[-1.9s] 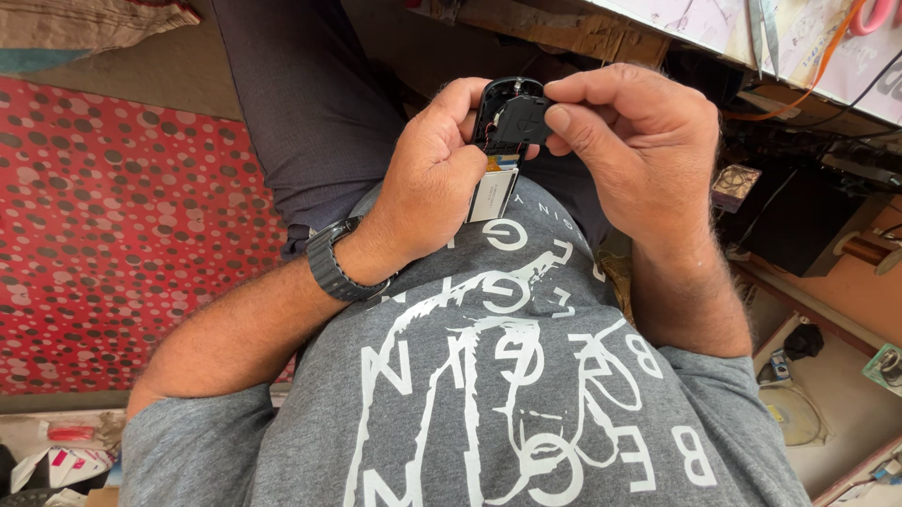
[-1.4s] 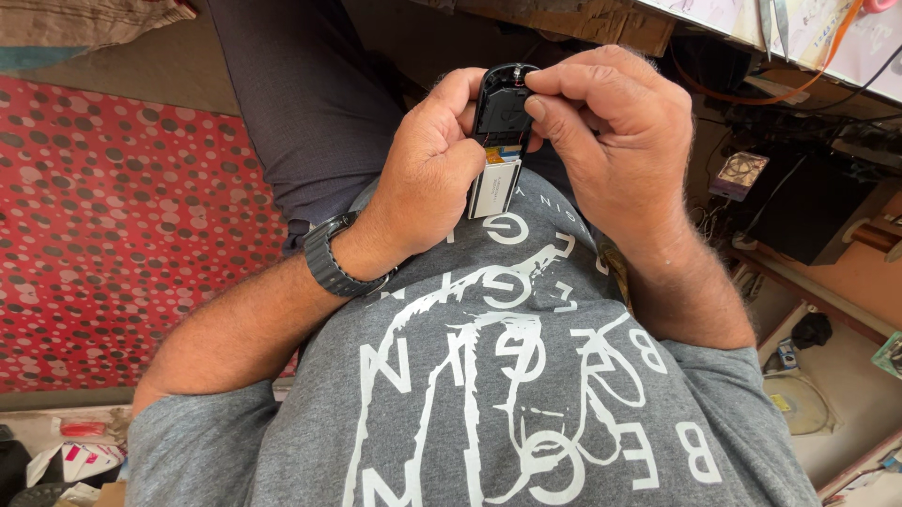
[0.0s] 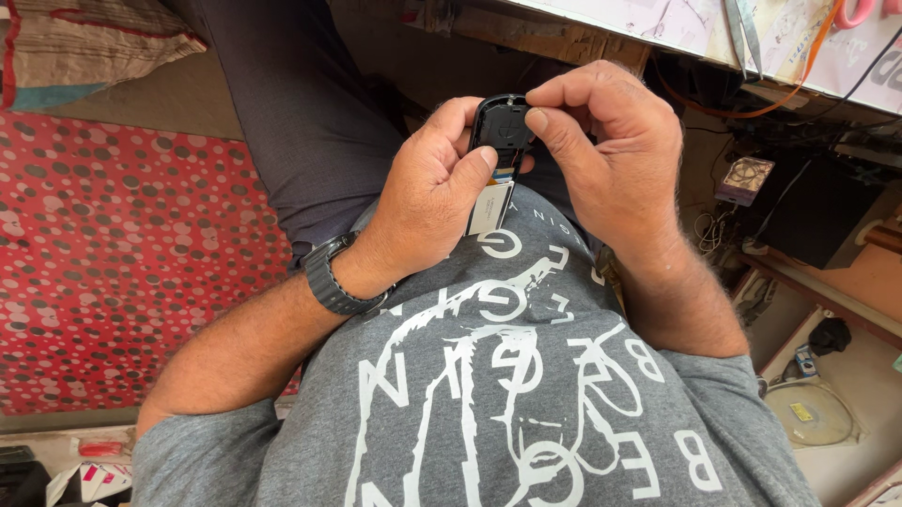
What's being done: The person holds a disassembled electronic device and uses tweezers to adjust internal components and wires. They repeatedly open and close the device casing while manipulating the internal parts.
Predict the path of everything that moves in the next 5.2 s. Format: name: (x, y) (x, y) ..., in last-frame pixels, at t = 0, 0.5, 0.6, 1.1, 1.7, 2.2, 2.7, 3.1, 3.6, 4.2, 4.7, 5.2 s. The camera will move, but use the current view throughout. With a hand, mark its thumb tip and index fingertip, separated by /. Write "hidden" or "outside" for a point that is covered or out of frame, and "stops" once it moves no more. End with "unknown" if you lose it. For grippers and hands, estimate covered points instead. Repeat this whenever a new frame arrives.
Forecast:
small black plastic cover plate: (505, 131) (493, 128) (497, 131) (497, 133) (496, 132) (496, 131) (499, 132) (507, 142) (533, 134) (556, 124) (556, 108) (524, 129)
left hand: (491, 151)/(512, 118) (484, 148)/(499, 119) (487, 146)/(503, 122) (485, 152)/(505, 123) (486, 148)/(504, 121) (487, 148)/(501, 129) (492, 157)/(506, 118) (486, 168)/(503, 120) (484, 165)/(503, 118) (490, 168)/(504, 119) (476, 178)/(505, 121) (485, 163)/(507, 117)
right hand: (533, 113)/(542, 107) (518, 131)/(526, 103) (500, 152)/(520, 95) (506, 150)/(516, 102) (505, 149)/(517, 102) (508, 144)/(530, 105) (505, 144)/(525, 101) (510, 146)/(538, 128) (555, 136)/(573, 107) (574, 129)/(573, 114) (566, 116)/(560, 64) (548, 130)/(555, 107)

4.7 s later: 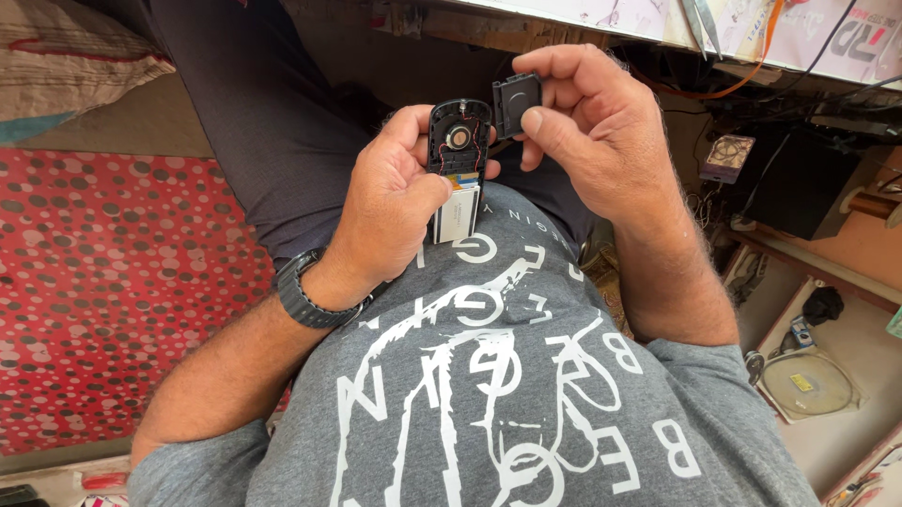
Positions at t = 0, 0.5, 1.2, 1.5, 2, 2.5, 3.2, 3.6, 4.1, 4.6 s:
opened black phone body with white battery: (457, 170) (457, 167) (457, 166) (457, 170) (459, 169) (451, 185) (501, 151) (471, 194) (459, 184) (461, 186)
small black plastic cover plate: (517, 106) (487, 129) (460, 134) (461, 138) (460, 128) (448, 133) (508, 110) (480, 160) (467, 152) (467, 153)
left hand: (445, 181)/(468, 122) (452, 165)/(469, 118) (451, 160)/(471, 124) (451, 163)/(471, 127) (450, 160)/(469, 116) (427, 148)/(443, 106) (496, 119)/(514, 93) (472, 180)/(484, 149) (459, 168)/(469, 136) (461, 166)/(472, 147)
right hand: (528, 112)/(516, 61) (510, 128)/(514, 105) (485, 128)/(481, 109) (475, 123)/(483, 109) (470, 159)/(479, 104) (478, 172)/(495, 119) (506, 139)/(532, 93) (478, 178)/(502, 138) (469, 170)/(494, 134) (471, 171)/(496, 136)

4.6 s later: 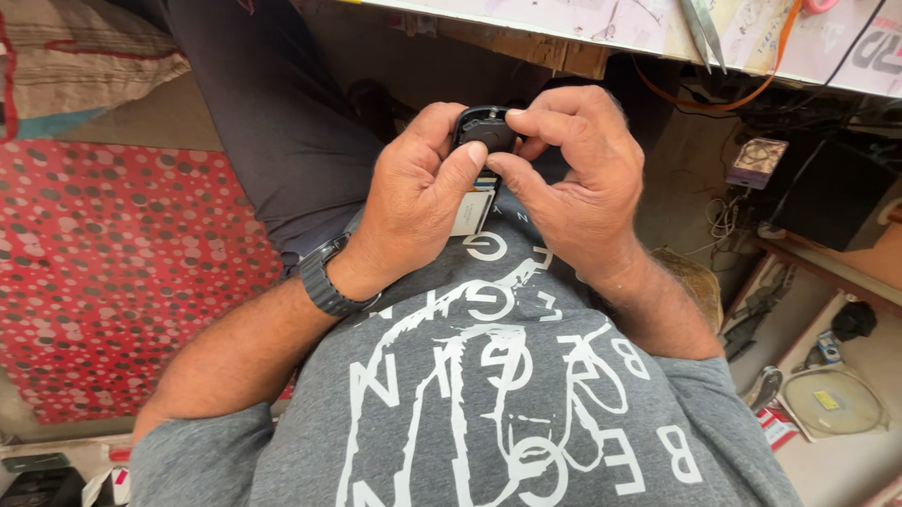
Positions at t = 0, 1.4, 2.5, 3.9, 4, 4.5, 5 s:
small black plastic cover plate: (486, 137) (534, 126) (536, 117) (498, 139) (498, 140) stops
left hand: (479, 150)/(491, 131) (447, 132)/(483, 108) (464, 149)/(508, 126) (482, 153)/(506, 127) (483, 156)/(506, 129) (492, 165)/(513, 141) (492, 162)/(514, 142)
right hand: (490, 155)/(516, 118) (549, 161)/(549, 145) (551, 119)/(556, 84) (504, 155)/(519, 112) (503, 159)/(521, 115) (512, 144)/(525, 129) (513, 133)/(529, 124)

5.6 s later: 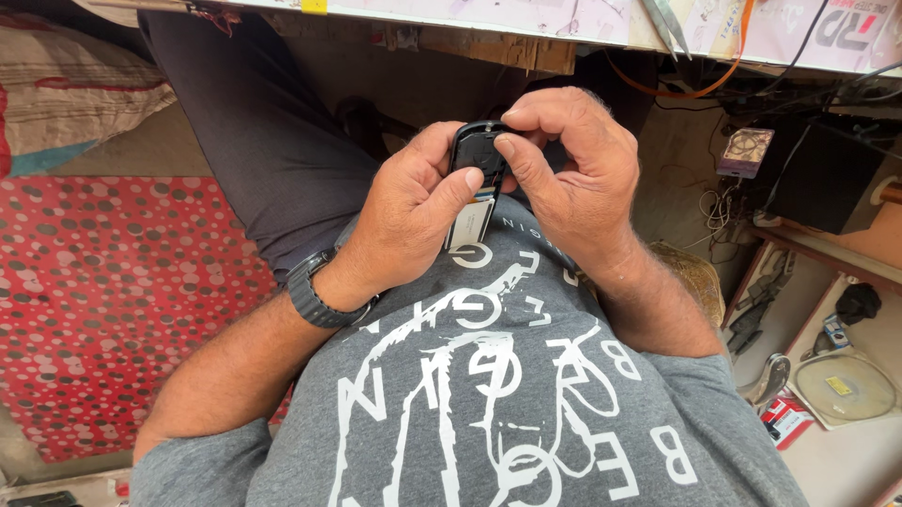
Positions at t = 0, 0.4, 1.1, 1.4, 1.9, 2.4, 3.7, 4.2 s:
left hand: (476, 175)/(495, 145) (478, 171)/(491, 148) (475, 159)/(494, 148) (472, 159)/(490, 147) (469, 157)/(489, 138) (461, 171)/(490, 113) (476, 153)/(489, 147) (469, 156)/(481, 149)
right hand: (497, 139)/(514, 119) (499, 141)/(511, 116) (497, 146)/(500, 122) (493, 147)/(494, 118) (488, 130)/(492, 112) (480, 152)/(485, 109) (499, 136)/(508, 130) (494, 131)/(518, 124)

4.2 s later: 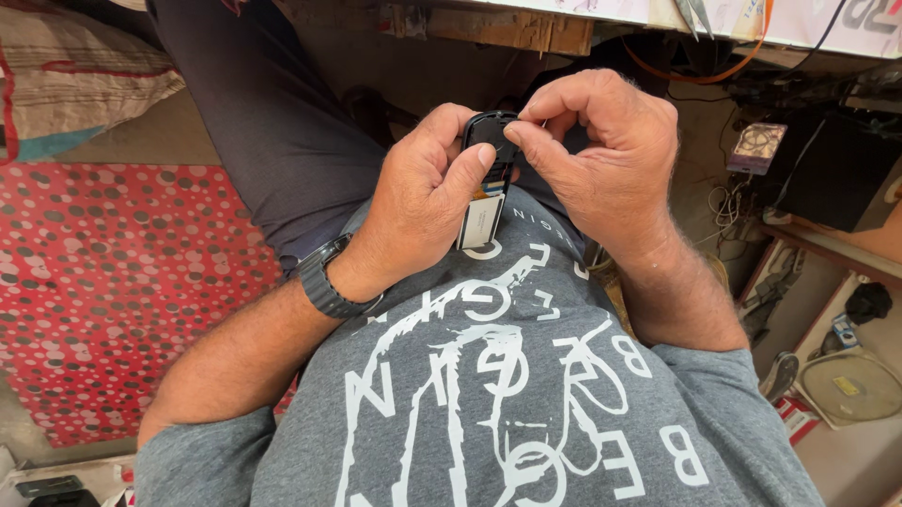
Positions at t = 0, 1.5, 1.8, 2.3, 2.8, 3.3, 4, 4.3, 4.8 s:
opened black phone body with white battery: (485, 180) (490, 194) (485, 193) (477, 176) (471, 168) (469, 172) (472, 168) (482, 154) (491, 197)
small black plastic cover plate: (492, 138) (496, 135) (485, 128) (483, 122) (474, 110) (467, 109) (474, 102) (482, 93) (496, 158)
left hand: (487, 149)/(498, 143) (490, 135)/(497, 140) (484, 124)/(491, 133) (475, 128)/(492, 134) (475, 114)/(485, 115) (479, 114)/(490, 119) (471, 113)/(486, 112) (477, 117)/(478, 117) (493, 175)/(503, 153)
right hand: (512, 124)/(537, 117) (510, 176)/(512, 114) (513, 174)/(506, 108) (499, 120)/(495, 84) (492, 105)/(486, 89) (488, 100)/(487, 86) (492, 107)/(484, 72) (510, 109)/(512, 63) (511, 165)/(520, 126)

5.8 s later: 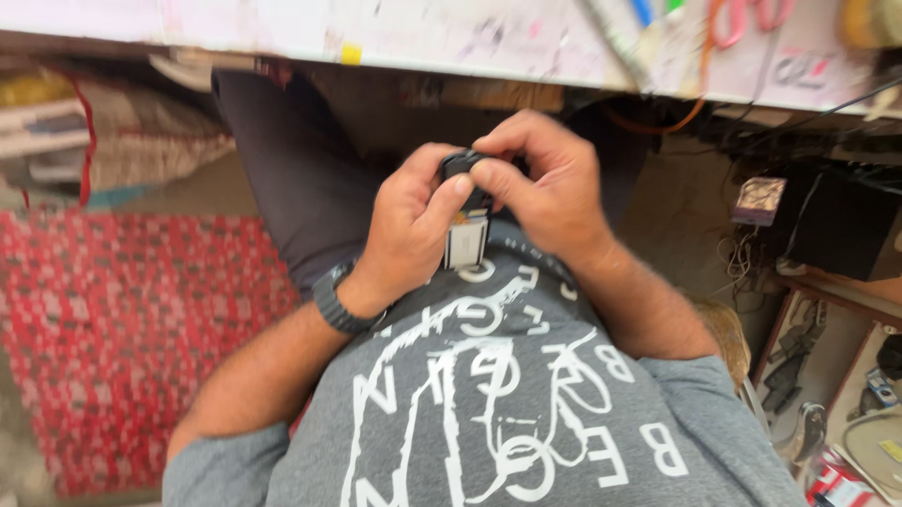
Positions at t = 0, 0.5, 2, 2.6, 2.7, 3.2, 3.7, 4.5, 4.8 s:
opened black phone body with white battery: (467, 210) (459, 211) (460, 210) (453, 199) (454, 197) (447, 199) stops
small black plastic cover plate: (467, 170) (458, 168) (484, 169) (473, 157) (470, 159) (465, 159) (475, 149) (486, 142) (489, 145)
left hand: (465, 179)/(475, 169) (454, 177)/(465, 168) (460, 194)/(480, 163) (447, 182)/(471, 147) (447, 180)/(469, 148) (448, 175)/(467, 148) (447, 159)/(466, 146) stops
right hand: (478, 168)/(481, 150) (474, 193)/(473, 142) (497, 169)/(495, 152) (499, 157)/(482, 133) (498, 157)/(480, 135) (491, 156)/(478, 131) (501, 143)/(485, 125) (507, 139)/(497, 128) (509, 137)/(494, 125)

